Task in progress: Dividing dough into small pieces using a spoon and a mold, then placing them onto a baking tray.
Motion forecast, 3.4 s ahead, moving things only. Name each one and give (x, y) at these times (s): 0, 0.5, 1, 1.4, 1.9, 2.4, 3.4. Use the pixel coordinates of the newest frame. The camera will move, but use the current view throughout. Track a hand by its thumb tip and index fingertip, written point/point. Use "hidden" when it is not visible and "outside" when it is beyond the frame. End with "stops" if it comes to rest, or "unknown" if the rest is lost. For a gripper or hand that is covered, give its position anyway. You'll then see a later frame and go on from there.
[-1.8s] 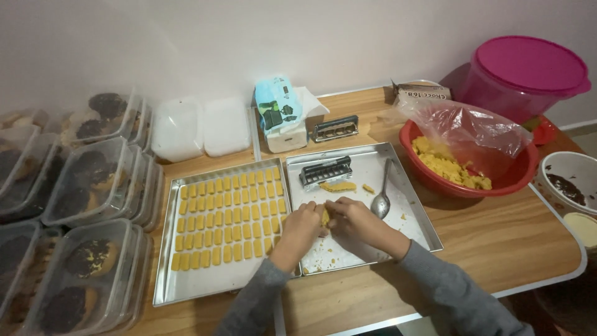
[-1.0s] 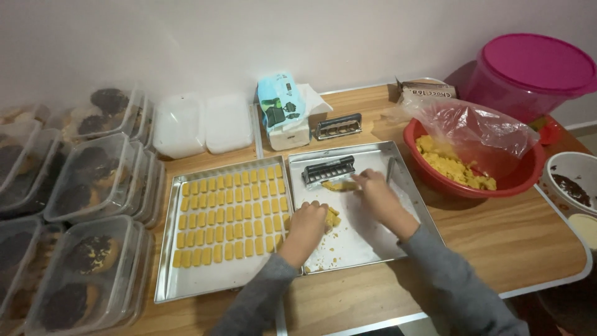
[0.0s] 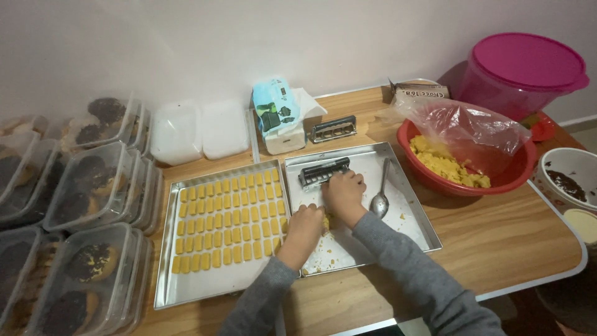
lump of yellow dough: (326, 222) (326, 220) (327, 219) (327, 220) (327, 219) (323, 220) (320, 210)
long strip of yellow dough: hidden hidden hidden (341, 185) (338, 204) (336, 210) hidden
left hand: (321, 234)/(318, 219) (321, 233)/(318, 216) (320, 233)/(319, 216) (319, 234)/(318, 218) (322, 236)/(318, 218) (306, 225)/(307, 204) (344, 282)/(327, 270)
right hand: (327, 185)/(343, 182) (332, 199)/(334, 185) (335, 202)/(329, 186) (341, 211)/(337, 191) (344, 208)/(331, 201) (374, 218)/(358, 194) (313, 227)/(313, 220)

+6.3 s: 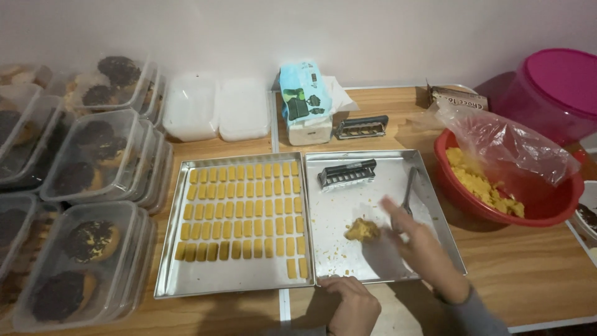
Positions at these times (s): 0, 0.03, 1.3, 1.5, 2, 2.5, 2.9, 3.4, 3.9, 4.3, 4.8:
lump of yellow dough: (362, 231) (362, 231) (394, 210) (394, 213) (398, 210) (398, 211) (398, 211) (377, 213) (365, 215) stops
right hand: (389, 239)/(380, 203) (398, 235)/(390, 200) (391, 201)/(388, 194) (394, 203)/(388, 198) (399, 198)/(391, 194) (399, 199)/(392, 195) (395, 201)/(391, 194) (367, 223)/(373, 197) (362, 233)/(363, 200) (363, 231)/(362, 201) (361, 236)/(363, 209)

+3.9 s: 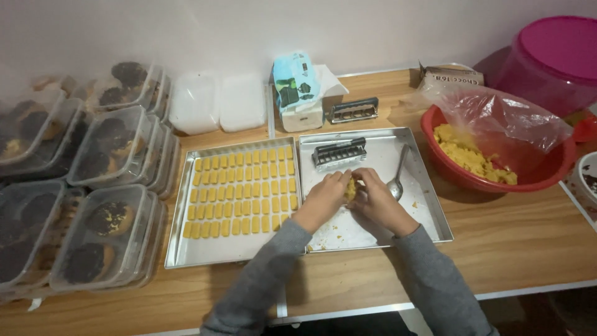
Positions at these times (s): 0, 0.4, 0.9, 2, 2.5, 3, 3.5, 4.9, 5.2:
left hand: (344, 203)/(349, 174) (344, 201)/(347, 179) (344, 204)/(346, 184) (336, 198)/(340, 190) (345, 199)/(341, 192) (348, 205)/(343, 195) (348, 205)/(342, 198) (332, 205)/(335, 192) (329, 204)/(335, 192)
right hand: (349, 207)/(349, 175) (350, 205)/(349, 177) (348, 209)/(350, 184) (352, 206)/(351, 191) (356, 199)/(349, 188) (353, 198)/(347, 186) (355, 197)/(345, 190) (348, 206)/(345, 184) (348, 201)/(346, 181)

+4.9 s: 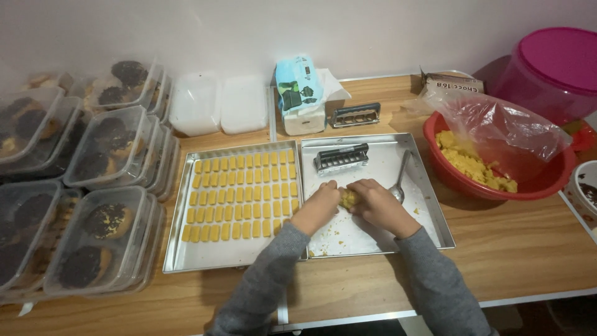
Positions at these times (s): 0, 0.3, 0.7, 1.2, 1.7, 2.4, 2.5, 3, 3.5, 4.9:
lump of yellow dough: (349, 198) (349, 196) (357, 186) (359, 192) (358, 190) (352, 191) stops
left hand: (334, 210)/(337, 197) (331, 209)/(337, 197) (332, 200)/(346, 177) (351, 197)/(356, 185) (355, 201)/(354, 175) (351, 200)/(349, 187) (352, 200)/(350, 186) (355, 201)/(350, 184) (358, 200)/(353, 181) (353, 186)/(355, 180)
right hand: (350, 212)/(348, 189) (351, 206)/(348, 186) (357, 189)/(354, 182) (355, 191)/(347, 186) (354, 196)/(350, 183) (351, 201)/(345, 183) (352, 201)/(345, 183) (349, 205)/(345, 176) (356, 200)/(350, 176) (356, 194)/(348, 175)

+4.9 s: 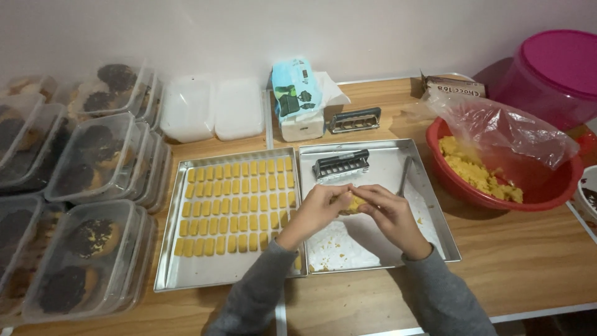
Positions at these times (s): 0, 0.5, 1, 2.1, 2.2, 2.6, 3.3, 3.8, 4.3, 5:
left hand: (356, 197)/(357, 191) (360, 203)/(360, 195) (357, 205)/(357, 190) (350, 188)/(356, 189) (352, 194)/(357, 188) (360, 216)/(360, 186) (358, 209)/(359, 191) (356, 210)/(357, 183) stops
right hand: (359, 206)/(351, 186) (351, 211)/(347, 188) (356, 208)/(352, 182) (356, 211)/(351, 184) (359, 207)/(355, 177) (356, 209)/(354, 194) (371, 197)/(364, 188) (361, 211)/(358, 181) (361, 206)/(355, 185) (362, 205)/(358, 182)

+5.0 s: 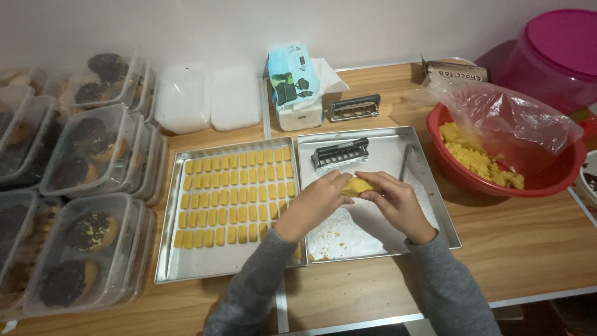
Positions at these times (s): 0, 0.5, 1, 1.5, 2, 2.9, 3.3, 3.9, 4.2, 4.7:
left hand: (352, 202)/(352, 178) (352, 203)/(352, 178) (352, 203)/(351, 179) (350, 203)/(351, 179) (352, 200)/(349, 179) (358, 200)/(355, 180) (354, 199)/(351, 175) (360, 201)/(357, 179) (357, 202)/(354, 183) (336, 197)/(343, 191)
right hand: (361, 195)/(357, 172) (361, 195)/(356, 172) (361, 196)/(356, 172) (361, 195)/(356, 173) (361, 193)/(355, 172) (367, 187)/(360, 173) (364, 193)/(362, 176) (358, 200)/(356, 182) (360, 200)/(358, 179) (359, 200)/(359, 186)

